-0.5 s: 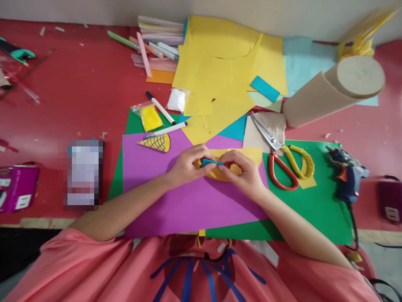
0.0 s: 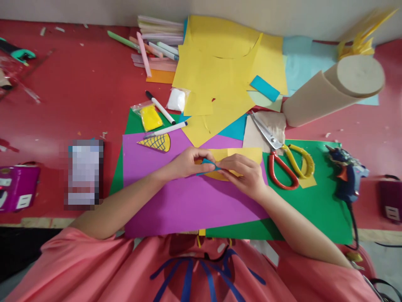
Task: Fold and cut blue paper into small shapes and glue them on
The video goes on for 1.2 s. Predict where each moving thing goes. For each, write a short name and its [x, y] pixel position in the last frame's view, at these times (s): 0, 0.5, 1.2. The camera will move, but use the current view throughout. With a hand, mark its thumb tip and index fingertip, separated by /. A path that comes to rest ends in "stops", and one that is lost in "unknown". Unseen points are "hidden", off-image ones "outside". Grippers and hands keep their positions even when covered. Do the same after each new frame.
right hand: [220, 171]/[217, 169] [246, 148]/[244, 157] [226, 165]/[229, 156]

